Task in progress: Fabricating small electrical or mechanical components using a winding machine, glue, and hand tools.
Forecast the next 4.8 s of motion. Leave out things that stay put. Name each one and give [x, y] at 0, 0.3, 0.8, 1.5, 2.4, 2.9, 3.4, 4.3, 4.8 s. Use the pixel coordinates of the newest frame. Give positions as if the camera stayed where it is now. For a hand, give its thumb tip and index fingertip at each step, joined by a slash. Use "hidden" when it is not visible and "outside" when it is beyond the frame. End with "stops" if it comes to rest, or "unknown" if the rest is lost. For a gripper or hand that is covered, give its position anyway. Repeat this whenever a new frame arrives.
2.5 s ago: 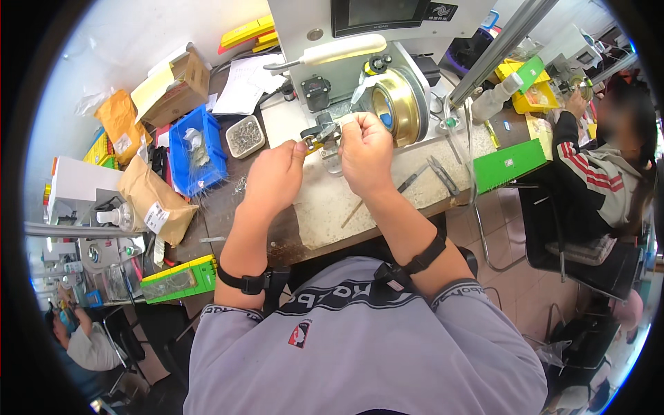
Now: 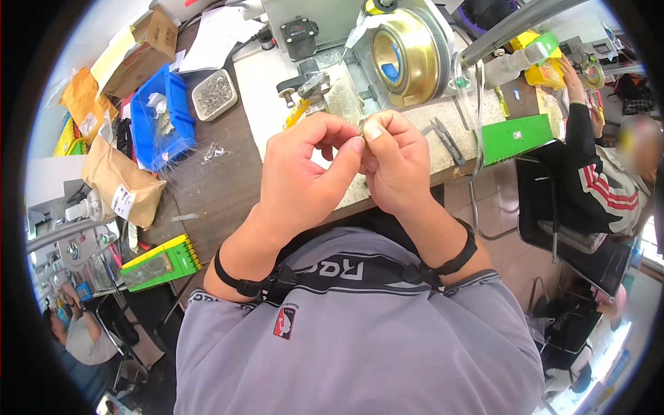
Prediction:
small hook with thin yellowish line: [362, 129] [361, 128] [363, 138] [361, 130] [338, 98] [347, 104] [353, 109] [358, 113] [341, 102]
left hand: [357, 145]/[352, 137] [352, 138]/[350, 135] [351, 141]/[350, 136] [355, 139]/[354, 130] [318, 103]/[345, 91] [325, 114]/[334, 107] [333, 122]/[337, 113] [343, 122]/[346, 115] [321, 108]/[332, 104]
right hand: [370, 123]/[368, 131] [369, 128]/[362, 135] [368, 144]/[366, 149] [362, 152]/[370, 153] [342, 138]/[348, 107] [376, 102]/[362, 115] [368, 102]/[360, 120] [363, 115]/[365, 125] [358, 116]/[352, 123]

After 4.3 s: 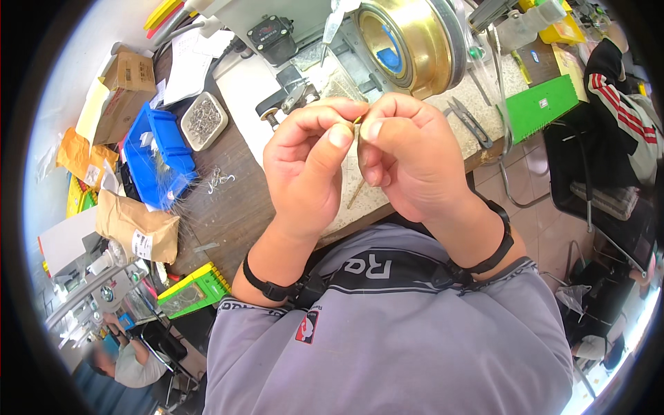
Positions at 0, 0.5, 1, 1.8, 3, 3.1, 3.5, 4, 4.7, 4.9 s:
small hook with thin yellowish line: [357, 122] [333, 113] [360, 123] [361, 125] [368, 125] [368, 124] [365, 127] [362, 132] [374, 130] [372, 129]
white glue bottle with teal nozzle: hidden hidden hidden hidden hidden hidden hidden hidden [521, 157] [496, 158]
left hand: [341, 138]/[343, 128] [312, 124]/[323, 117] [343, 139]/[344, 124] [350, 141]/[351, 123] [359, 137]/[357, 135] [358, 137]/[357, 134] [357, 137]/[357, 135] [350, 138]/[351, 134] [356, 139]/[359, 136] [357, 141]/[358, 137]
right hand: [363, 123]/[368, 135] [357, 129]/[352, 137] [355, 153]/[348, 128] [357, 173]/[364, 164] [477, 121]/[481, 118] [478, 120]/[482, 117] [478, 122]/[482, 119] [539, 23]/[554, 23] [542, 183]/[539, 127] [508, 202]/[512, 135]

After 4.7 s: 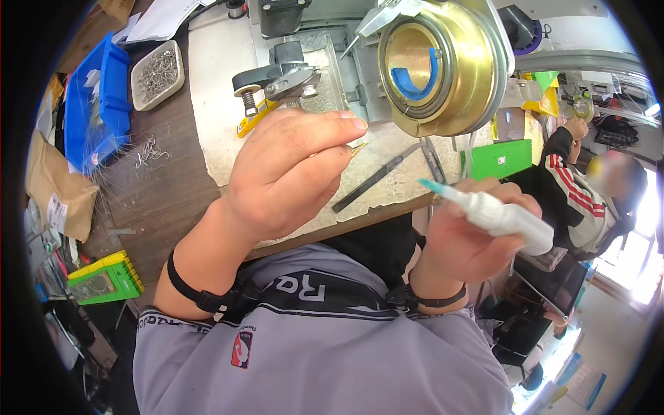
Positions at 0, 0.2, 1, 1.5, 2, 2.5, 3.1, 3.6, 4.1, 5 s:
small hook with thin yellowish line: [358, 148] [358, 148] [356, 147] [356, 146] [356, 146] [357, 145] [350, 145] [344, 145] [345, 140] [346, 131]
white glue bottle with teal nozzle: [498, 217] [479, 214] [465, 195] [465, 199] [462, 194] [463, 196] [462, 193] [525, 208] [581, 125] hidden
right hand: [514, 245]/[520, 193] [486, 258]/[497, 195] [475, 246]/[484, 183] [470, 246]/[484, 185] [469, 241]/[480, 182] [468, 241]/[482, 184] [478, 227]/[478, 183] [534, 233]/[531, 199] [584, 122]/[579, 119] [526, 124]/[533, 118]

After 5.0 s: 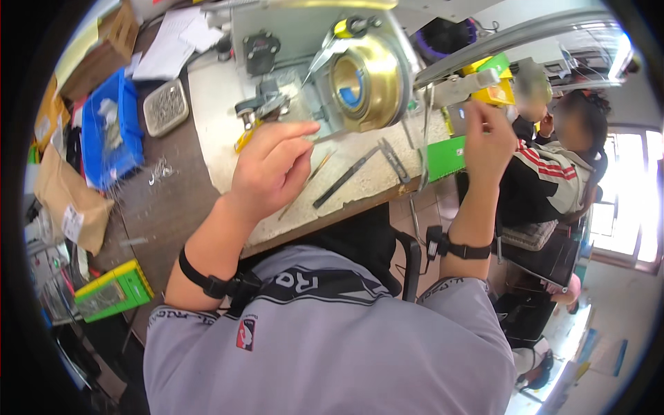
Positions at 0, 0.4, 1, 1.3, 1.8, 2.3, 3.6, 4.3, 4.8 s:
small hook with thin yellowish line: [314, 139] [318, 140] [321, 142] [324, 141] [322, 144] [322, 145] [327, 156] stops
black utility knife: [343, 179] [333, 191] [408, 193] [387, 179] [374, 179] [362, 177] [341, 201] [329, 185] [329, 185]
left hand: [302, 148]/[305, 143] [308, 150]/[310, 144] [306, 151]/[311, 145] [305, 153]/[310, 147] [306, 154]/[311, 149] [308, 155]/[311, 151] [315, 163]/[316, 159] stops
right hand: [466, 111]/[472, 105] [355, 187]/[343, 172] [384, 189]/[400, 168] [371, 188]/[400, 163] [358, 183]/[378, 159] [349, 169]/[358, 149] [360, 199]/[351, 184] [355, 184]/[347, 167] [356, 164]/[352, 142]

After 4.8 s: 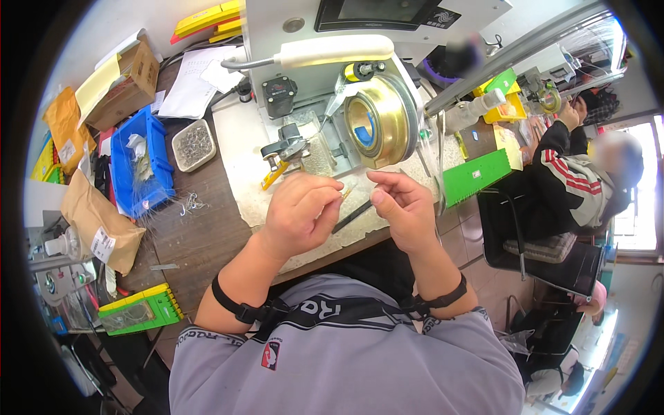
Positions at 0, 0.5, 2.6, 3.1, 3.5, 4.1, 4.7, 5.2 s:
right hand: [374, 197]/[369, 176] [367, 192]/[361, 181] [354, 199]/[348, 184] [353, 200]/[351, 181] [347, 212]/[349, 182] [345, 215]/[341, 191] [341, 208]/[336, 196] [332, 209]/[329, 206]

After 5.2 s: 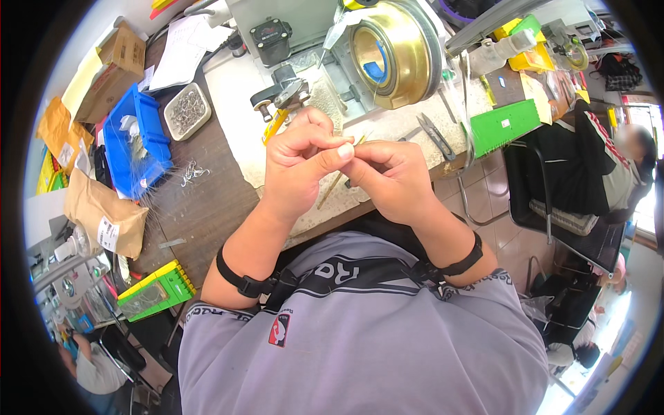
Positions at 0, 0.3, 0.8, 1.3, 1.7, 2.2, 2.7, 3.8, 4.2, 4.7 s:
small hook with thin yellowish line: [359, 143] [360, 143] [358, 146] [359, 148] [358, 148] [334, 147] [338, 144] [326, 137] stops
left hand: [349, 155]/[346, 146] [348, 154]/[346, 144] [349, 153]/[347, 147] [347, 159]/[352, 157] [348, 165]/[353, 158] [329, 148]/[330, 144] [333, 144]/[332, 142] [323, 140]/[321, 136] stops
right hand: [343, 161]/[340, 158] [341, 164]/[335, 168] [359, 181]/[357, 186] [356, 192]/[361, 193] [348, 199]/[354, 200] [340, 225]/[344, 223] [375, 217]/[373, 220] [382, 197]/[385, 195] [395, 197]/[398, 196] [444, 149]/[446, 148]

